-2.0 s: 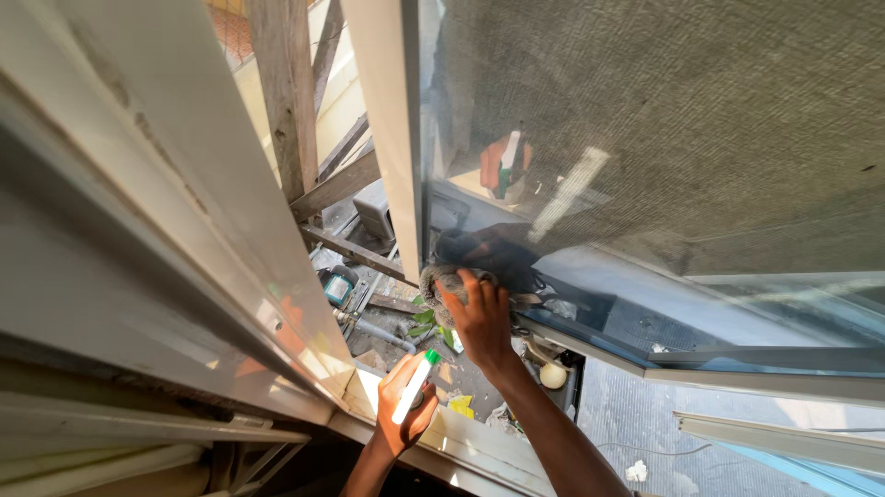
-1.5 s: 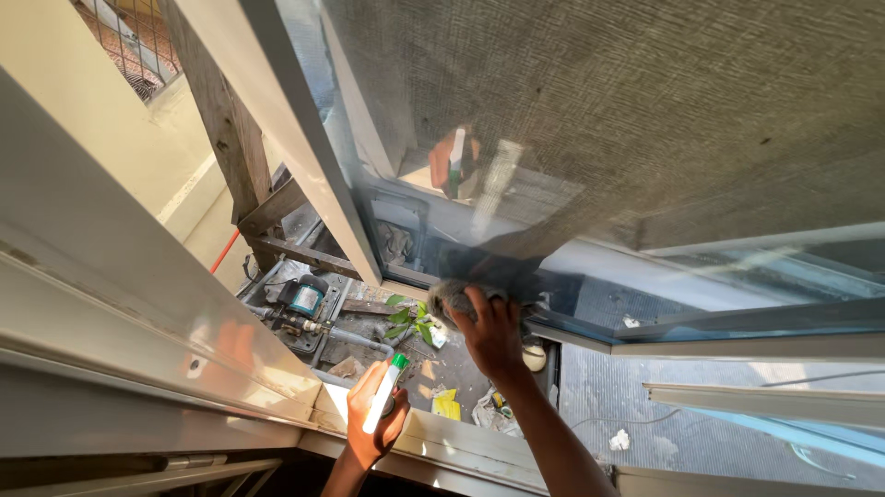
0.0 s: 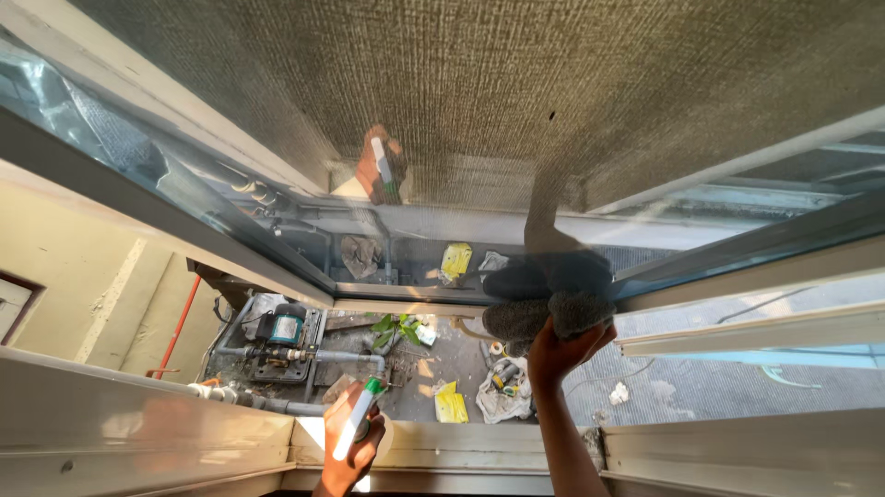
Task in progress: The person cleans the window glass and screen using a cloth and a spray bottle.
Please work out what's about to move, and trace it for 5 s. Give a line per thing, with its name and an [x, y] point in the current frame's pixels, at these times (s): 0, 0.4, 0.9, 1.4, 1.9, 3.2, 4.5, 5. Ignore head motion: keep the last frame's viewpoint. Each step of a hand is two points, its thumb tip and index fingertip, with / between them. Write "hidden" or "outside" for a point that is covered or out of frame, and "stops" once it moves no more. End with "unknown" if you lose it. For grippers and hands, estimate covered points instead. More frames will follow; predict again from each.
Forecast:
gray cleaning cloth: [556, 316] [672, 279] [471, 300] [430, 303] [463, 251] [453, 251] [585, 297] [499, 321]
left hand: [376, 418]/[376, 399] [370, 414]/[366, 388] [363, 407]/[353, 375] [366, 408]/[357, 378] [370, 409]/[358, 377] [367, 415]/[351, 379] [369, 409]/[357, 368] [371, 413]/[357, 375]
right hand: [562, 310]/[598, 305] [624, 266]/[709, 302] [464, 310]/[452, 296] [437, 317]/[418, 303] [433, 272]/[435, 259] [433, 264]/[443, 256] [584, 294]/[636, 311] [551, 301]/[564, 294]

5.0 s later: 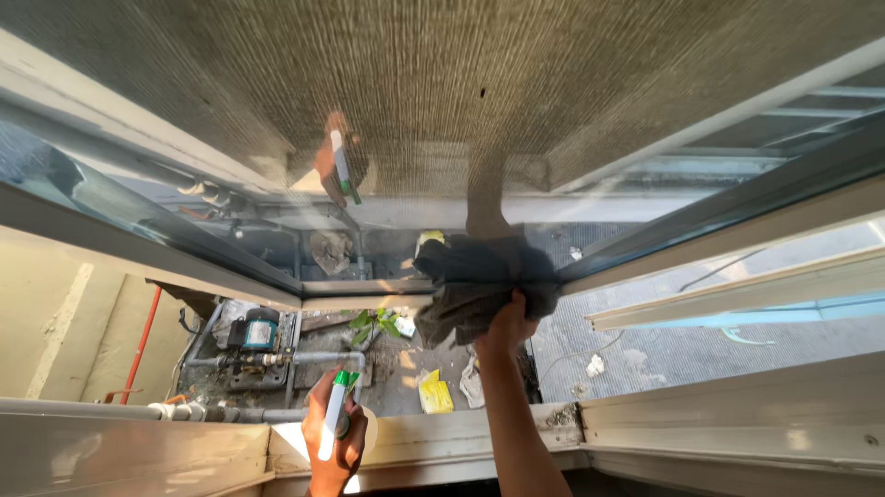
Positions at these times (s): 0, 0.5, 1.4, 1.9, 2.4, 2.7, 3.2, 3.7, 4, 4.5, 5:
white spray bottle with green nozzle: [335, 416] [340, 419] [338, 420] [340, 414] [341, 414] [341, 416] [339, 416] [337, 417] [344, 413] [347, 409] [373, 416]
gray cleaning cloth: [481, 306] [546, 287] [445, 291] [382, 268] [399, 238] [368, 305] [414, 270] [577, 266] [522, 303] [628, 279] [538, 372]
left hand: [354, 409]/[338, 373] [357, 409]/[343, 373] [356, 411]/[345, 378] [354, 409]/[344, 376] [353, 406]/[339, 373] [351, 409]/[340, 375] [352, 411]/[340, 378] [352, 411]/[341, 378] [362, 406]/[352, 374] [367, 406]/[361, 369] [394, 407]/[393, 381]
right hand: [532, 284]/[545, 276] [540, 281]/[566, 268] [429, 311]/[428, 301] [372, 296]/[364, 287] [378, 258]/[378, 247] [362, 321]/[347, 314] [402, 294]/[403, 296] [533, 281]/[578, 274] [526, 303]/[570, 289] [609, 273]/[688, 280] [546, 375]/[583, 368]

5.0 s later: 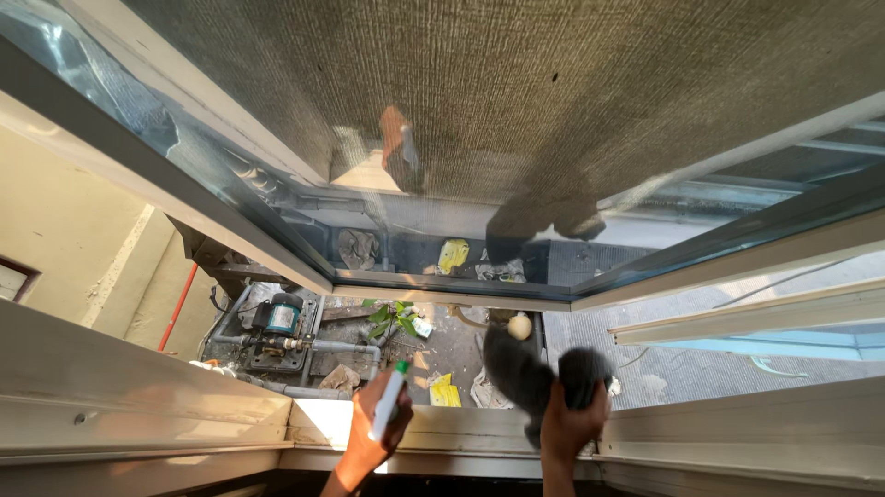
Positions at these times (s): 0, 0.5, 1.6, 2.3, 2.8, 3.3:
white spray bottle with green nozzle: [387, 403] [337, 408] [332, 400] [338, 401] [337, 406] [344, 400]
gray cleaning cloth: [550, 376] [606, 346] [503, 290] [502, 300] [449, 265] [473, 257]
left hand: [407, 396]/[408, 371] [365, 397]/[357, 364] [352, 392]/[339, 364] [356, 396]/[344, 364] stops
right hand: [558, 379]/[595, 374] [597, 337]/[644, 334] [484, 304]/[477, 296] [468, 315]/[460, 302] [421, 286]/[408, 277] [437, 264]/[442, 259]

